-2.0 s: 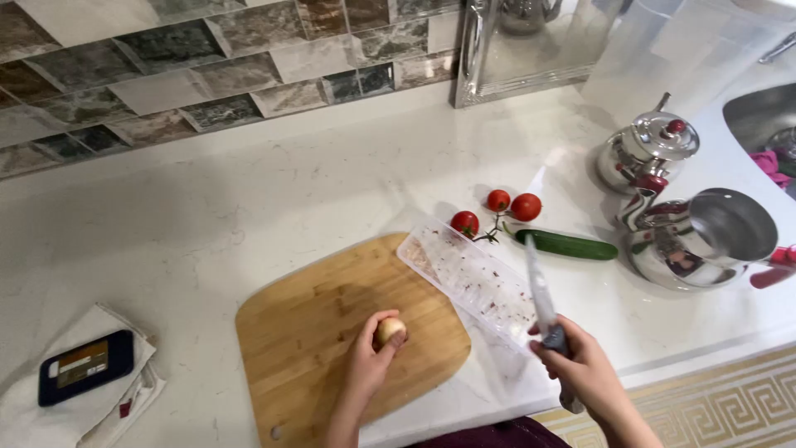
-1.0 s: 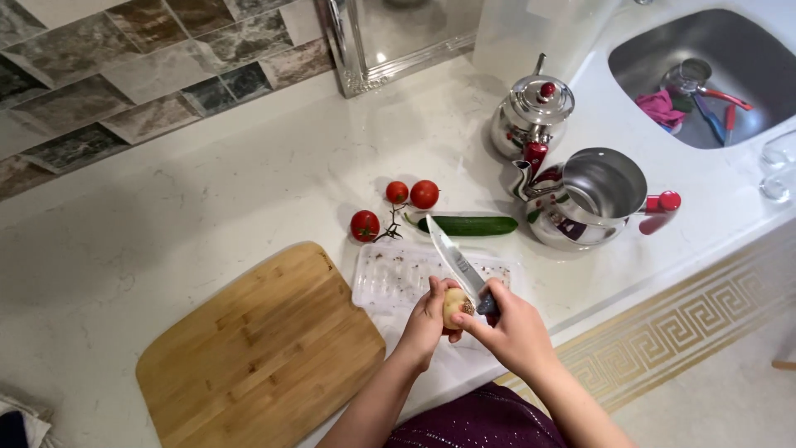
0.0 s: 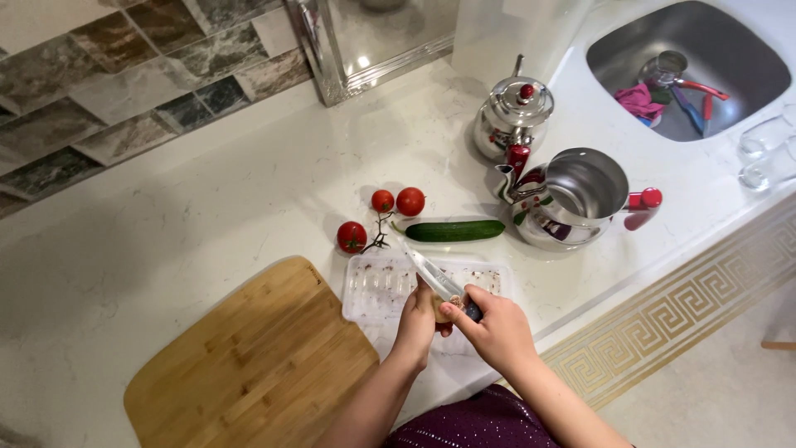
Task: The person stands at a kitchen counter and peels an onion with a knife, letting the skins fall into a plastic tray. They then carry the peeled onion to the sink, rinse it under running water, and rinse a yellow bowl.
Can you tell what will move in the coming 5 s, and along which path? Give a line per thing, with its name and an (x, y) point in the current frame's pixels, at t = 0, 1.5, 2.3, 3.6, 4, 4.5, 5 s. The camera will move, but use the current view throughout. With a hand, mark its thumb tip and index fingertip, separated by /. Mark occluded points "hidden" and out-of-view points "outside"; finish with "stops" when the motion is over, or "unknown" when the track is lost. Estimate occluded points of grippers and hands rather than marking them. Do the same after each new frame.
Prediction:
small yellow onion: (444, 307) (444, 301) (441, 306) (449, 303) (451, 302) (440, 279) (424, 281)
kitchen knife with dark handle: (453, 292) (463, 284) (456, 292) (462, 278) (463, 288) (453, 309) (484, 273)
left hand: (418, 274)/(449, 299) (419, 268)/(452, 282) (429, 266)/(451, 279) (433, 265)/(459, 284) (437, 267)/(460, 279) (406, 254)/(449, 269) (404, 260)/(435, 281)
right hand: (444, 306)/(467, 314) (448, 310)/(480, 303) (444, 313)/(473, 302) (443, 317)/(483, 297) (449, 305)/(483, 299) (445, 319)/(469, 309) (465, 300)/(495, 286)

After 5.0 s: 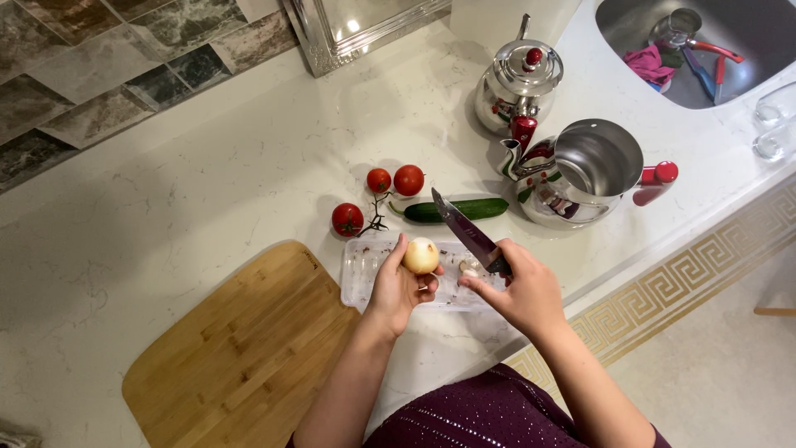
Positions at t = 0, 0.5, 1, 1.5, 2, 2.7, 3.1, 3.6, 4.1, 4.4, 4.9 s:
small yellow onion: (422, 256) (439, 275) (442, 279) (443, 277) (428, 253) (443, 266) (444, 267) (443, 268) (446, 257) (433, 249) (414, 257)
kitchen knife with dark handle: (484, 249) (459, 259) (458, 262) (458, 271) (453, 298) (466, 255) (465, 254) (464, 257) (459, 270) (456, 297) (480, 266)
left hand: (401, 235)/(433, 256) (424, 241)/(443, 273) (431, 235)/(448, 275) (435, 235)/(447, 279) (395, 228)/(433, 248) (426, 240)/(449, 266) (427, 244)/(447, 266) (427, 245)/(446, 268) (422, 235)/(451, 260) (402, 228)/(446, 255) (394, 239)/(418, 250)
right hand: (464, 277)/(495, 262) (449, 285)/(479, 270) (451, 289)/(478, 270) (453, 288)/(479, 282) (447, 321)/(465, 312) (449, 281)/(479, 266) (448, 283)/(480, 266) (449, 284)/(481, 269) (450, 285)/(477, 280) (449, 314)/(480, 303) (485, 288)/(492, 273)

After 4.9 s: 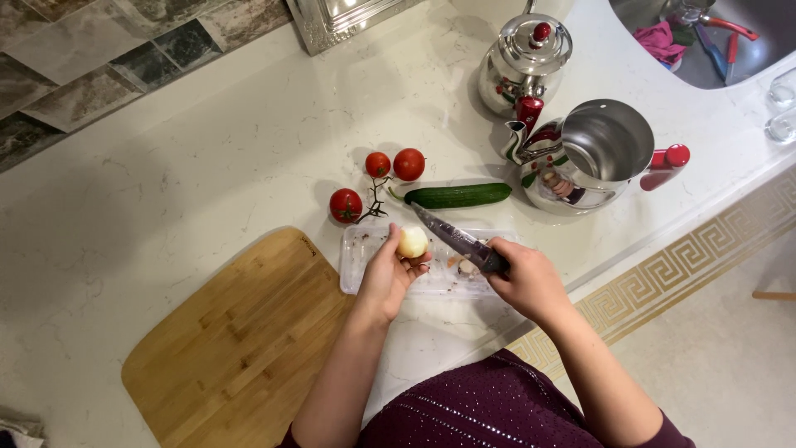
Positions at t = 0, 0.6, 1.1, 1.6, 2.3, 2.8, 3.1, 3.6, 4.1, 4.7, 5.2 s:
small yellow onion: (412, 243) (411, 248) (412, 246) (418, 258) (434, 271) (438, 273) (435, 266) (426, 240) (435, 252) (420, 240) (414, 236)
kitchen knife with dark handle: (479, 251) (483, 243) (486, 239) (479, 245) (456, 256) (458, 258) (456, 259) (464, 275) (457, 244) (476, 243) (484, 258)
left hand: (390, 225)/(416, 236) (402, 240)/(416, 237) (396, 237)/(409, 237) (386, 235)/(430, 250) (422, 245)/(441, 245) (427, 248)/(444, 238) (422, 244)/(442, 240) (405, 236)/(428, 234) (420, 241)/(443, 232) (397, 231)/(421, 237) (391, 236)/(420, 230)
right hand: (484, 274)/(492, 258) (480, 254)/(499, 262) (496, 265)/(496, 247) (486, 272)/(487, 251) (449, 280)/(476, 271) (450, 280)/(476, 273) (452, 276)/(475, 272) (453, 302)/(465, 293) (448, 264)/(475, 256) (470, 274)/(490, 265) (494, 285)/(501, 269)

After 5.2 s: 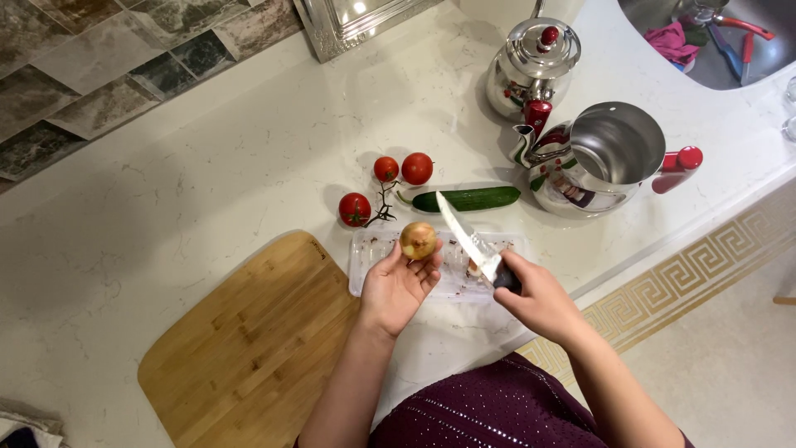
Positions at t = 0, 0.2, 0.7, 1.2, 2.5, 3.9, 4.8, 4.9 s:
small yellow onion: (419, 240) (415, 239) (419, 239) (431, 245) (422, 252) (418, 248) (437, 266) (437, 267)
kitchen knife with dark handle: (489, 263) (494, 288) (493, 295) (493, 291) (478, 256) (481, 285) (477, 235) (481, 229)
left hand: (397, 241)/(426, 235) (393, 239)/(423, 237) (396, 239)/(422, 239) (413, 248)/(427, 241) (395, 242)/(429, 253) (395, 245)/(428, 238) (442, 260)/(448, 261) (442, 262)/(449, 264)
right hand: (499, 289)/(507, 273) (507, 313)/(498, 276) (511, 323)/(504, 296) (511, 320)/(510, 302) (465, 287)/(485, 268) (472, 302)/(488, 317) (463, 261)/(476, 250) (467, 254)/(481, 246)

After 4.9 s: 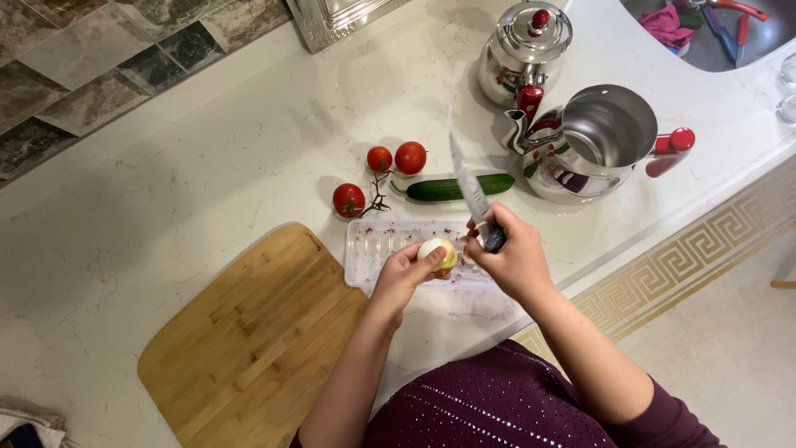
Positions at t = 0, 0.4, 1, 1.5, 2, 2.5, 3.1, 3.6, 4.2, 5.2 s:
small yellow onion: (437, 255) (429, 244) (411, 235) (414, 236) (427, 239) (438, 250) (433, 242) (416, 250) (434, 266) (436, 248)
kitchen knife with dark handle: (481, 215) (482, 237) (472, 254) (486, 252) (495, 241) (478, 232) (485, 225) (464, 238) (453, 250) (451, 272)
left hand: (442, 249)/(448, 251) (416, 238)/(436, 237) (391, 229)/(416, 236) (399, 229)/(418, 235) (423, 238)/(434, 226) (445, 253)/(447, 232) (414, 232)/(436, 237) (381, 225)/(421, 240) (411, 221)/(438, 255) (407, 206)/(444, 244)
right hand: (467, 241)/(482, 233) (469, 259)/(486, 251) (484, 274)/(470, 243) (494, 264)/(479, 233) (480, 264)/(489, 230) (464, 253)/(468, 248) (479, 241)/(489, 242) (455, 268)/(470, 249) (439, 284)/(471, 255) (442, 290)/(461, 278)

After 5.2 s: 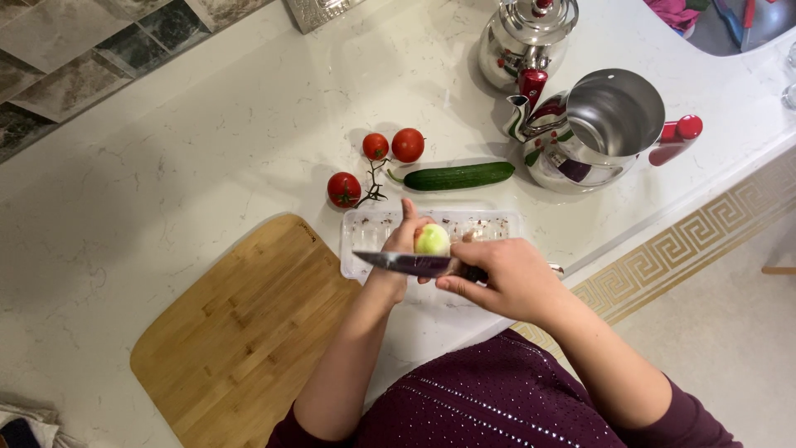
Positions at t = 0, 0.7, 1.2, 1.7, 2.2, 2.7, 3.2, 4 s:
small yellow onion: (432, 241) (405, 224) (416, 230) (418, 232) (422, 238) (428, 250) (431, 248) (414, 230)
kitchen knife with dark handle: (448, 266) (477, 228) (479, 226) (488, 224) (475, 227) (455, 240) (457, 241) (449, 281)
left hand: (402, 198)/(439, 237) (376, 207)/(408, 219) (390, 217)/(415, 221) (392, 217)/(420, 227) (394, 213)/(438, 227) (403, 219)/(431, 247) (405, 218)/(432, 241) (383, 203)/(424, 228)
right hand: (439, 285)/(458, 272) (471, 256)/(481, 242) (470, 257)/(475, 239) (474, 247)/(484, 225) (462, 260)/(479, 227) (445, 261)/(467, 251) (447, 264)/(471, 254) (446, 301)/(466, 293)

